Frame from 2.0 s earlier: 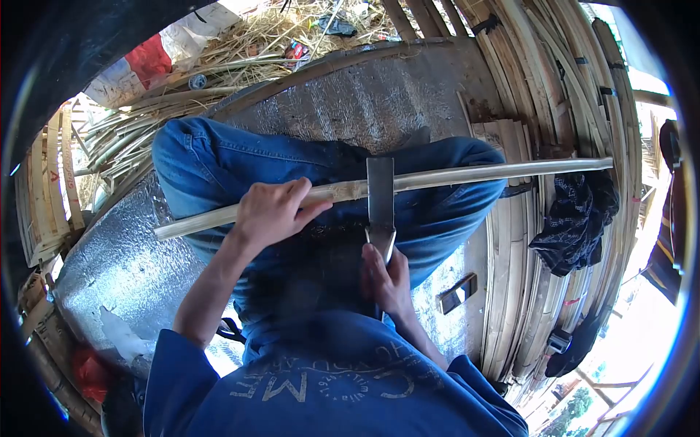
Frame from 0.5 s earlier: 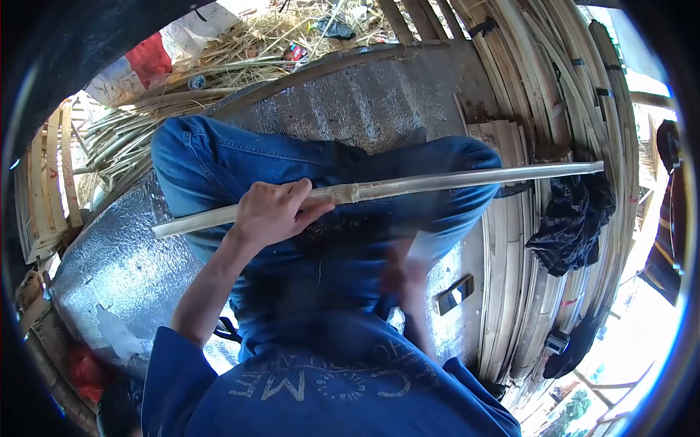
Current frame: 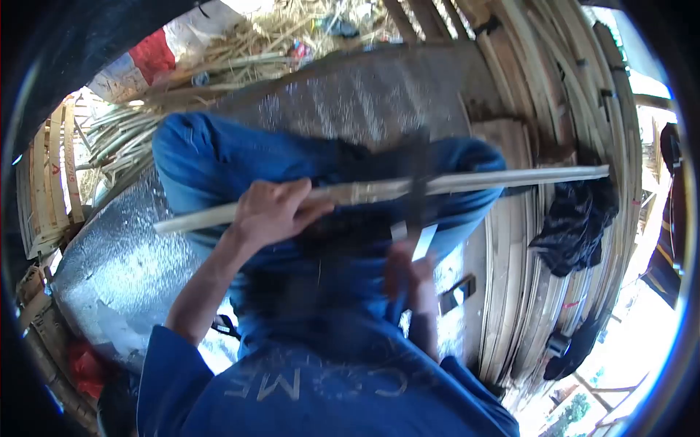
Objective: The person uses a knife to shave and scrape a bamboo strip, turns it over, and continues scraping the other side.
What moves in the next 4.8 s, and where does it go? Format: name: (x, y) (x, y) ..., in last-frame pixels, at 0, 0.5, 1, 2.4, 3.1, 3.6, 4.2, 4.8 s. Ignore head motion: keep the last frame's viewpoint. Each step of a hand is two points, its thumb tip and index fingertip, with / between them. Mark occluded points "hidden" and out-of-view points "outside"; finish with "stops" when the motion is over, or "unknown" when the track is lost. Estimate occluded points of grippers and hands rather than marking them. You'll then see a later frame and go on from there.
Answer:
long bamboo strip: (381, 190) (381, 191) (386, 193) (382, 198) (380, 202) (378, 205) (381, 204) (390, 198)
broad knife with blue handle: (413, 224) (519, 250) (384, 227) (384, 231) (383, 235) (486, 253) (389, 236) (474, 230)
left hand: (328, 207)/(297, 200) (330, 207)/(300, 200) (332, 211)/(300, 203) (334, 214)/(300, 207) (332, 218)/(297, 210) (332, 217)/(298, 210) (332, 224)/(298, 217) (313, 213)/(283, 200)
right hand: (405, 247)/(395, 246) (464, 258)/(447, 253) (392, 245)/(387, 248) (386, 256)/(389, 248) (395, 256)/(391, 255) (457, 269)/(443, 265) (378, 259)/(379, 267) (451, 242)/(447, 252)

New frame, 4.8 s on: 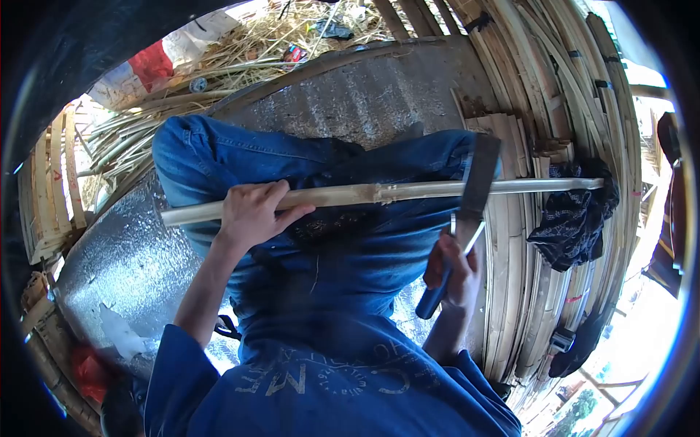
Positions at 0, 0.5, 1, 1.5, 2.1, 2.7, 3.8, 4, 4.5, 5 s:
broad knife with blue handle: (467, 222) (437, 234) (518, 256) (385, 225) (472, 245) (391, 228) (383, 224) (505, 256) (505, 261) (493, 253)
left hand: (307, 210)/(278, 198) (309, 209)/(275, 202) (312, 209)/(276, 203) (312, 207)/(274, 203) (312, 210)/(274, 206) (311, 210)/(273, 207) (312, 219)/(270, 216) stops
right hand: (444, 235)/(441, 245) (425, 251)/(417, 254) (464, 267)/(448, 269) (390, 248)/(386, 248) (433, 261)/(426, 259) (402, 256)/(397, 261) (368, 253)/(367, 258) (475, 271)/(469, 265) (470, 274)/(459, 251) (466, 266)/(460, 252)

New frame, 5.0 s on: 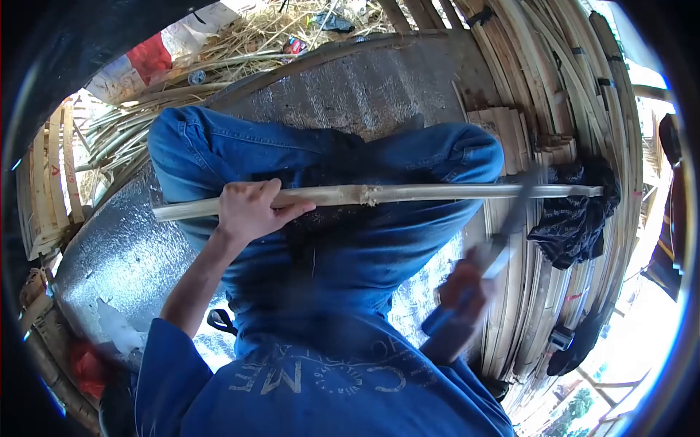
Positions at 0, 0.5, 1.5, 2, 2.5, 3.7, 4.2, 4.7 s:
long bamboo strip: (378, 194) (377, 195) (375, 195) (375, 197) (376, 197) (409, 196) (402, 197) (401, 196)
broad knife with blue handle: (495, 248) (499, 248) (529, 244) (378, 221) (380, 221) (382, 234) (453, 232) (405, 226)
left hand: (311, 209)/(267, 207) (311, 208)/(267, 206) (310, 207)/(266, 206) (309, 209)/(265, 207) (375, 208)/(376, 186) (361, 200)/(364, 192) (326, 208)/(307, 193) (330, 208)/(305, 196)
right hand: (467, 261)/(462, 246) (449, 269)/(445, 255) (483, 255)/(470, 257) (360, 253)/(367, 259) (379, 232)/(369, 230) (381, 246)/(372, 246) (451, 239)/(436, 246) (405, 237)/(396, 248)

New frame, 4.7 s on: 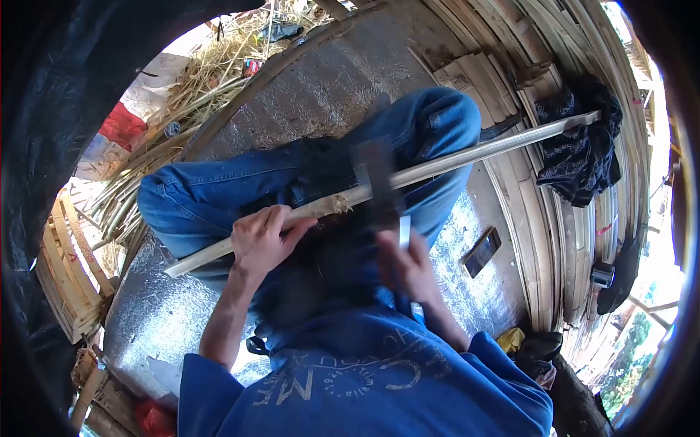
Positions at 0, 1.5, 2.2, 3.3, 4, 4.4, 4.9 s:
long bamboo strip: (381, 186) (375, 190) (374, 187) (371, 191) (369, 190) (366, 192) (376, 188)
broad knife with blue handle: (389, 216) (402, 216) (361, 224) (479, 206) (444, 206) (463, 208) (412, 177)
left hand: (314, 219)/(286, 216) (314, 219)/(282, 219) (314, 220)/(282, 221) (315, 222)/(282, 223) (313, 220)/(282, 221) (314, 220)/(283, 221) (353, 197)/(347, 186)
right hand: (392, 228)/(388, 241) (405, 223)/(401, 235) (377, 239)/(377, 235) (437, 217)/(425, 230) (405, 224)/(399, 240) (449, 219)/(434, 237) (402, 185)/(396, 193)

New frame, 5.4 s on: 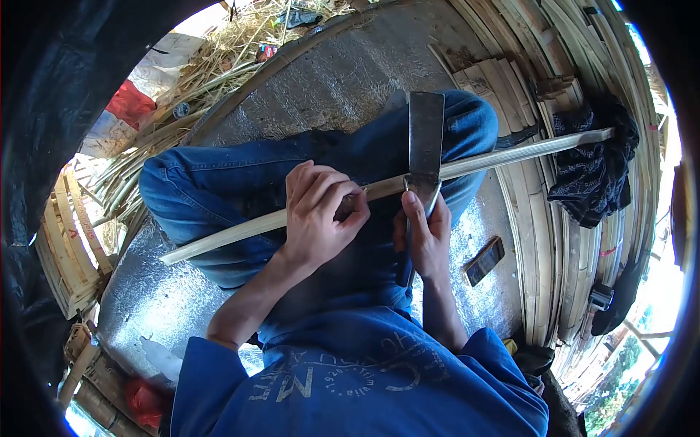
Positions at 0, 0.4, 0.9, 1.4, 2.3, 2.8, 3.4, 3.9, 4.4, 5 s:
long bamboo strip: (386, 188) (384, 189) (376, 192) (358, 199) (252, 204) (257, 201) (251, 201) (253, 200) (253, 200) (245, 206)
broad knife with blue handle: (422, 181) (390, 226) (398, 221) (423, 212) (311, 235) (291, 211) (293, 211) (289, 222) (288, 220) (311, 209)
left hand: (356, 195)/(355, 191) (352, 197)/(349, 194) (340, 204)/(333, 204) (237, 215)/(229, 206) (194, 223)/(182, 218) (207, 216)/(201, 212) (209, 215)/(200, 209) (208, 214)/(201, 210) (209, 213)/(201, 211) (219, 222)/(205, 210)
right hand: (408, 190)/(402, 194) (390, 235)/(386, 243) (382, 238)/(379, 249) (425, 225)/(413, 226) (319, 246)/(330, 249) (288, 221)/(331, 234) (288, 223)/(330, 227) (290, 226)/(323, 249) (289, 232)/(326, 243) (314, 218)/(332, 238)

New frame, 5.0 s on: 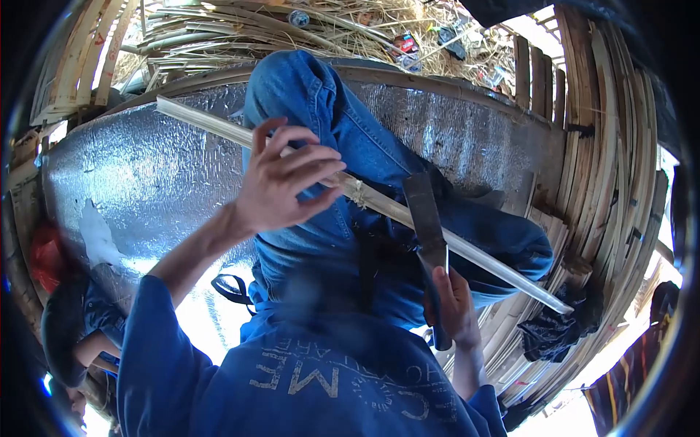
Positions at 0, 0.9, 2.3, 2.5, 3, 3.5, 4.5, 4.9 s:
long bamboo strip: (380, 202) (389, 207) (389, 207) (389, 207) (396, 213) (400, 216) (470, 234) (503, 253)
broad knife with blue handle: (432, 250) (417, 249) (411, 247) (413, 248) (410, 244) (409, 244) (470, 265) (482, 286)
left hand: (345, 195)/(339, 171) (355, 132)/(361, 119) (352, 166)/(356, 153) (364, 116)/(368, 97) (359, 207)/(365, 200) (358, 204)/(362, 198) (412, 230)/(398, 205) (455, 246)/(437, 225)
right hand: (441, 264)/(425, 279) (422, 266)/(409, 277) (417, 265)/(405, 281) (419, 267)/(405, 279) (416, 263)/(401, 276) (418, 264)/(400, 277) (463, 288)/(447, 285) (479, 306)/(455, 295)

